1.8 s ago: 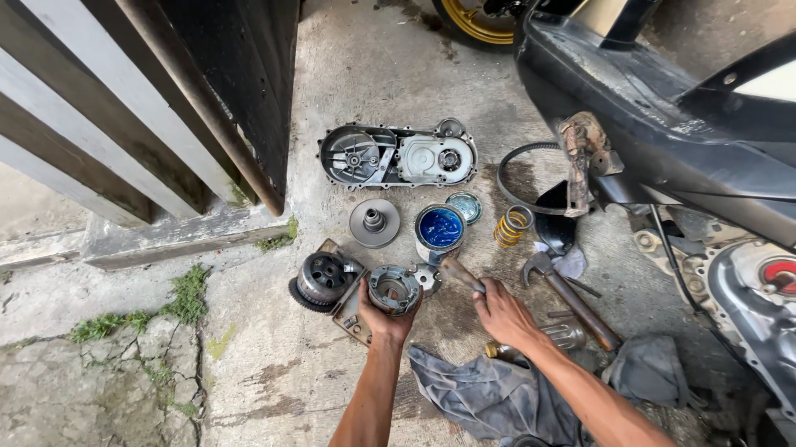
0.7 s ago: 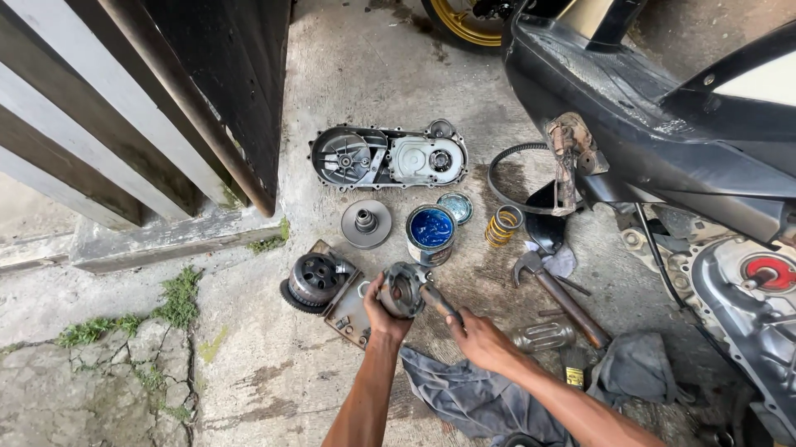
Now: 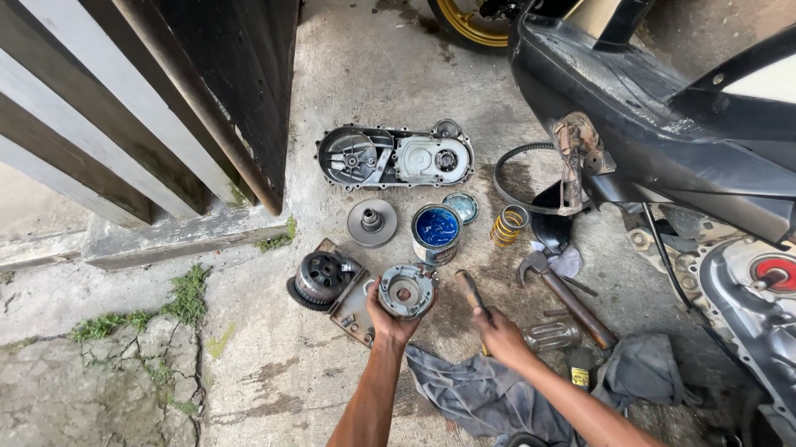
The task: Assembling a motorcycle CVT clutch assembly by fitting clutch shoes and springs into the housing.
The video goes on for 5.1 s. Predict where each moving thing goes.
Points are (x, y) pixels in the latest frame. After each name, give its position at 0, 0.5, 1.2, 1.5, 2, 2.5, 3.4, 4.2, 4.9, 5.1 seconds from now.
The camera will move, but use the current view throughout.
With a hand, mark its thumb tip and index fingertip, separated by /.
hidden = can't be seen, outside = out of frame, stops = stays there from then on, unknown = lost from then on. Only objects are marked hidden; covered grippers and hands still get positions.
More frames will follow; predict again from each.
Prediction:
round metal clutch shoe assembly: (405, 292) (418, 296) (449, 314) stops
wooden-handled screwdriver: (478, 300) (467, 287) (482, 285) (475, 289) (488, 286) (493, 275) (472, 286) stops
left hand: (379, 269)/(398, 270) (387, 279)/(407, 282) (433, 306)/(431, 312) (434, 318)/(424, 316) (429, 323)/(423, 319) (432, 325)/(420, 318) (376, 329)/(376, 323) (403, 313)/(404, 313) (439, 328)/(417, 317) (433, 328)/(422, 311)
right hand: (474, 311)/(476, 325) (445, 305)/(458, 308) (467, 309)/(478, 297) (462, 309)/(472, 302) (480, 294)/(491, 298) (495, 290)/(497, 272) (479, 300)/(472, 294) (464, 298)/(457, 291) (462, 307)/(457, 300) (470, 307)/(464, 303)

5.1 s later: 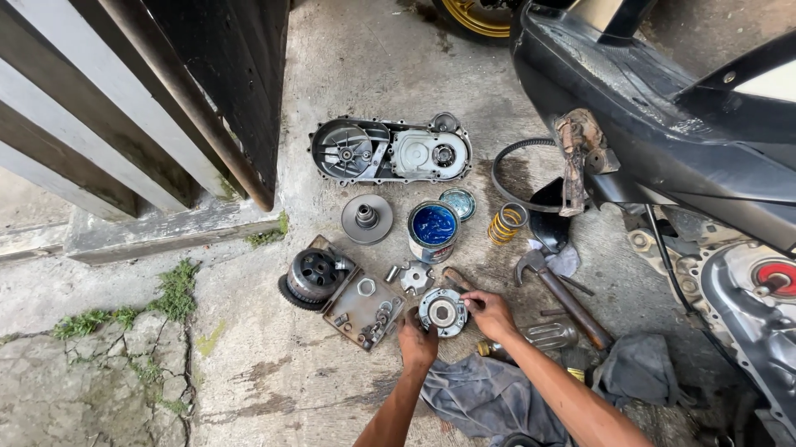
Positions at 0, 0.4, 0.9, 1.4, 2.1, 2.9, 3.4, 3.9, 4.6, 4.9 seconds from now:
wooden-handled screwdriver: (465, 286) (465, 286) (465, 286) (465, 286) (465, 286) (465, 286) (469, 286) (510, 284) (506, 329) (512, 350)
left hand: (431, 327)/(420, 309) (450, 323)/(414, 301) (446, 349)/(428, 299) (452, 348)/(428, 297) (462, 344)/(430, 296) (460, 318)/(429, 293) stops
right hand: (468, 305)/(462, 301) (475, 306)/(470, 302) (471, 310)/(468, 299) (462, 310)/(464, 311) (455, 308)/(463, 313) (460, 304)/(461, 311) (475, 300)/(480, 290) (506, 282)/(507, 277) (513, 325)/(499, 306) (501, 320)/(487, 329)

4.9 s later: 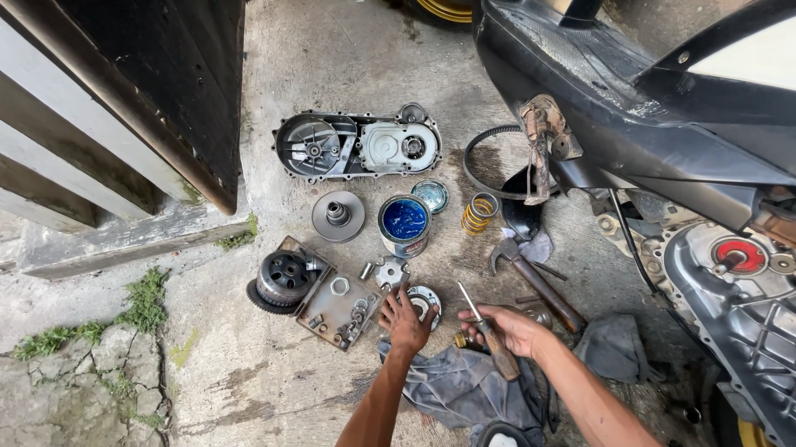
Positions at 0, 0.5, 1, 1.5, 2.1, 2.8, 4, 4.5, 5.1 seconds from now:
wooden-handled screwdriver: (489, 335) (468, 321) (464, 323) (460, 316) (470, 323) (461, 323) (444, 303) hidden hidden
left hand: (437, 307)/(408, 285) (440, 308)/(424, 306) (439, 308)/(431, 305) (441, 310)/(425, 308) (440, 313)/(431, 309) (442, 312)/(416, 307) (438, 301)/(411, 290) stops
right hand: (478, 307)/(464, 317) (462, 333)/(465, 322) (461, 332)/(456, 321) (461, 322)/(456, 304) (474, 333)/(460, 312) (464, 332)/(457, 312) (465, 315)/(461, 320) (443, 298)/(443, 306) (440, 294)/(443, 290)

